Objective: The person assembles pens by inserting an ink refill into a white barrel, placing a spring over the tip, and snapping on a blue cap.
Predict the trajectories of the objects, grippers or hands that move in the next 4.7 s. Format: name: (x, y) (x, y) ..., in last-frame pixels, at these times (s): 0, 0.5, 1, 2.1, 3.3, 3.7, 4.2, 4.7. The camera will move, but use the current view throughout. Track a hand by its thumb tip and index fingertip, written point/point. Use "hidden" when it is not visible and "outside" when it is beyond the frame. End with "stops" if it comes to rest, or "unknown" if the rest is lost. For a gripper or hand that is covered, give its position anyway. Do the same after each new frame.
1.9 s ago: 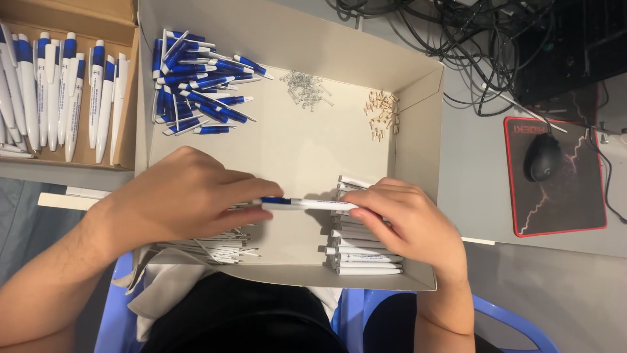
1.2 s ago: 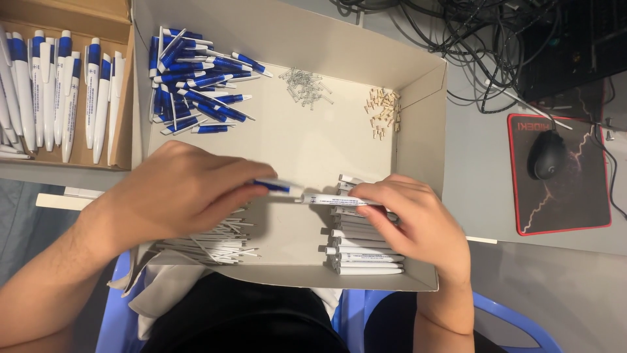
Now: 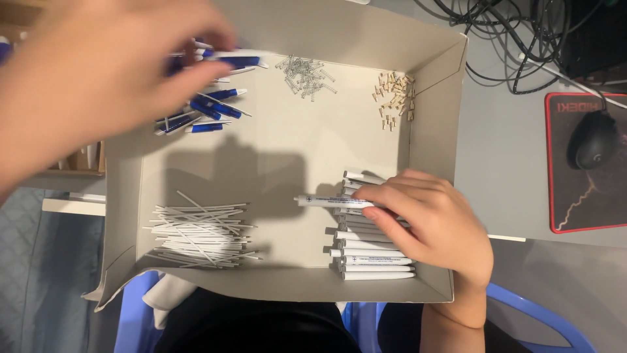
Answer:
white pen barrel: (337, 203) (344, 200) (342, 203) (346, 198) (346, 194) stops
blue pen cap with white clip: (290, 93) (387, 82) (395, 94) hidden hidden hidden hidden hidden
thin white ink refill: (296, 199) (306, 194) (304, 198) (307, 191) (306, 185) (289, 182) (237, 201) (209, 214)
left hand: (219, 69)/(217, 47) (378, 77)/(372, 78) (390, 78)/(384, 88) (132, 41)/(129, 39) (292, 188)/(285, 197) (248, 172)/(243, 187) (196, 186)/(168, 205) (143, 194)/(133, 216)
right hand: (370, 207)/(359, 199) (378, 206)/(370, 195) (378, 209)/(369, 199) (374, 205)/(368, 195) (374, 202)/(369, 194) stops

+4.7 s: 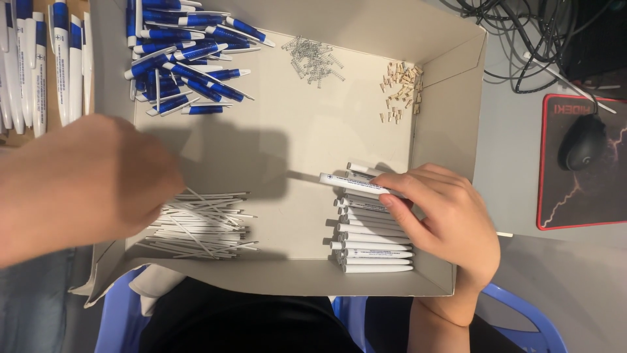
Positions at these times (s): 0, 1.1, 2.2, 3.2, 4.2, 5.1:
white pen barrel: (357, 185) (354, 204) (372, 254) (377, 247) (377, 247) hidden
left hand: (132, 179)/(120, 203) (308, 208)/(312, 212) (292, 215)/(279, 236) (282, 162)/(290, 173) (292, 28)/(303, 36) (33, 30)/outside
right hand: (386, 195)/(379, 186) (389, 205)/(386, 199) (393, 262)/(398, 254) (395, 255)/(390, 236) (393, 255)/(387, 232) (375, 226)/(373, 226)

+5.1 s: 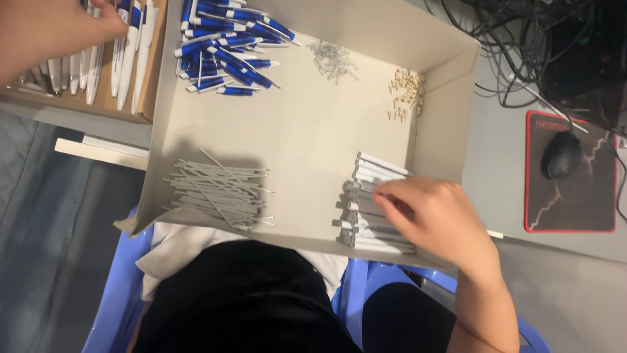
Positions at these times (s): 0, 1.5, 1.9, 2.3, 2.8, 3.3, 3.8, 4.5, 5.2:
white pen barrel: hidden (339, 160) (343, 155) (358, 135) (357, 139) (361, 146) (363, 146) (368, 140) (372, 148)
blue pen cap with white clip: hidden (297, 130) (304, 139) (310, 122) (310, 128) (312, 138) (317, 138) (320, 129) (321, 144)
left hand: (106, 17)/(75, 13) (306, 148)/(288, 134) (314, 159)/(290, 144) (302, 134)/(306, 122) (308, 138)/(316, 127) (311, 150)/(315, 134) (316, 144)/(318, 149) (324, 145)/(331, 136) (318, 165)/(340, 129)
right hand: (385, 199)/(382, 202) (366, 176)/(358, 141) (363, 172)/(359, 168) (390, 145)/(388, 151) (388, 147)/(384, 156) (400, 148)/(391, 165) (403, 152)/(395, 163) (410, 150)/(400, 158) (416, 146)/(406, 167)

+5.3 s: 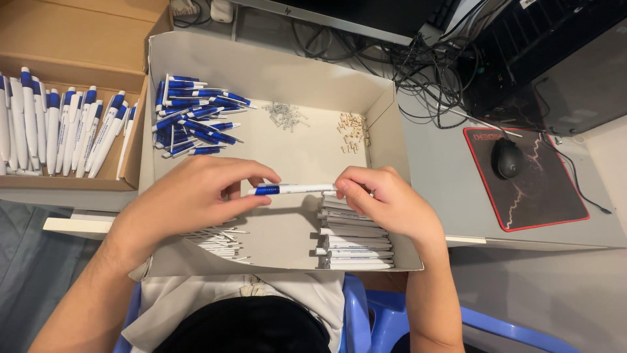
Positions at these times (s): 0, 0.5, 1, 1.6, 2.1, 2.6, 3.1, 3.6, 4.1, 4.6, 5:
blue pen cap with white clip: (266, 190) (265, 184) (269, 180) (269, 178) (269, 181) (274, 186) (266, 189) stops
left hand: (266, 205)/(277, 185) (266, 203)/(277, 181) (259, 187)/(271, 183) (256, 183)/(269, 185) (261, 191)/(269, 181) (264, 183)/(269, 194) (264, 197)/(277, 178) (261, 188)/(267, 197) (262, 194)/(271, 188) (266, 190)/(278, 181) (262, 192)/(272, 186)
right hand: (340, 183)/(341, 202) (336, 187)/(338, 197) (339, 187)/(336, 193) (339, 180)/(338, 196) (341, 180)/(341, 203) (342, 184)/(339, 197) (341, 181)/(338, 203) (337, 191)/(337, 192) (339, 188)/(335, 195) (335, 193)/(326, 196) (334, 196)/(330, 196)

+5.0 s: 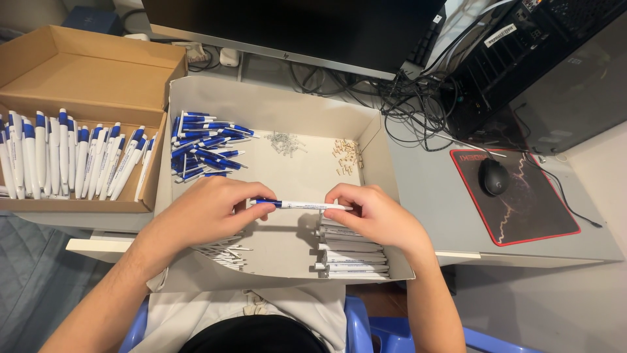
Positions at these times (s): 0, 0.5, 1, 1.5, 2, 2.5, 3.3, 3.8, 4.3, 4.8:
white pen barrel: (310, 206) (308, 207) (314, 203) (321, 198) (323, 199) (318, 213) (317, 210) (318, 211) (318, 216) (316, 219)
blue pen cap with white clip: (268, 203) (269, 204) (269, 198) (258, 188) (240, 173) (270, 207) (238, 216) (220, 214) (201, 221) (196, 232)
thin white ink refill: hidden hidden hidden (285, 191) (295, 195) (286, 203) (271, 214) (257, 214) (230, 228) (218, 239)
left hand: (265, 209)/(274, 204) (265, 210)/(272, 208) (265, 205)/(275, 196) (257, 200)/(263, 183) (249, 184)/(262, 169) (274, 216)/(282, 214) (232, 219)/(239, 214) (209, 218)/(219, 209) (184, 216)/(186, 213) (186, 232)/(195, 228)

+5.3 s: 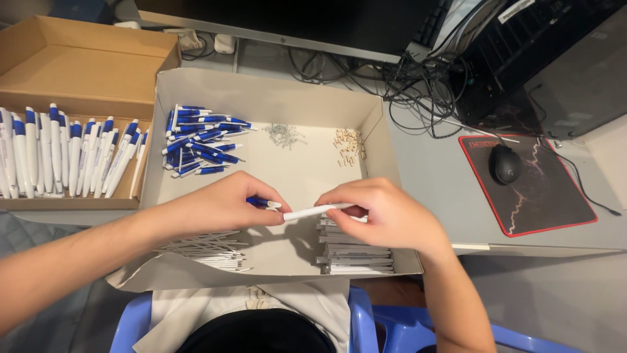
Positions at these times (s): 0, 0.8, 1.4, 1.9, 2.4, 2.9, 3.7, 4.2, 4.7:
white pen barrel: (311, 212) (315, 210) (315, 207) (326, 206) (343, 239) (346, 246) stops
blue pen cap with white clip: (261, 202) (262, 199) (263, 197) (260, 194) (255, 150) (273, 134) (289, 132) stops
left hand: (283, 219)/(290, 220) (290, 217)/(293, 221) (281, 220)/(292, 220) (273, 213)/(275, 213) (264, 163)/(255, 163) (272, 131)/(252, 138) (281, 135)/(273, 128) (281, 130)/(272, 124) (282, 129)/(271, 124)
right hand: (329, 208)/(313, 208) (337, 210)/(322, 209) (338, 206)/(323, 206) (346, 208)/(333, 207) (356, 236)/(359, 239) (360, 247)/(359, 243) (354, 245)/(357, 241) stops

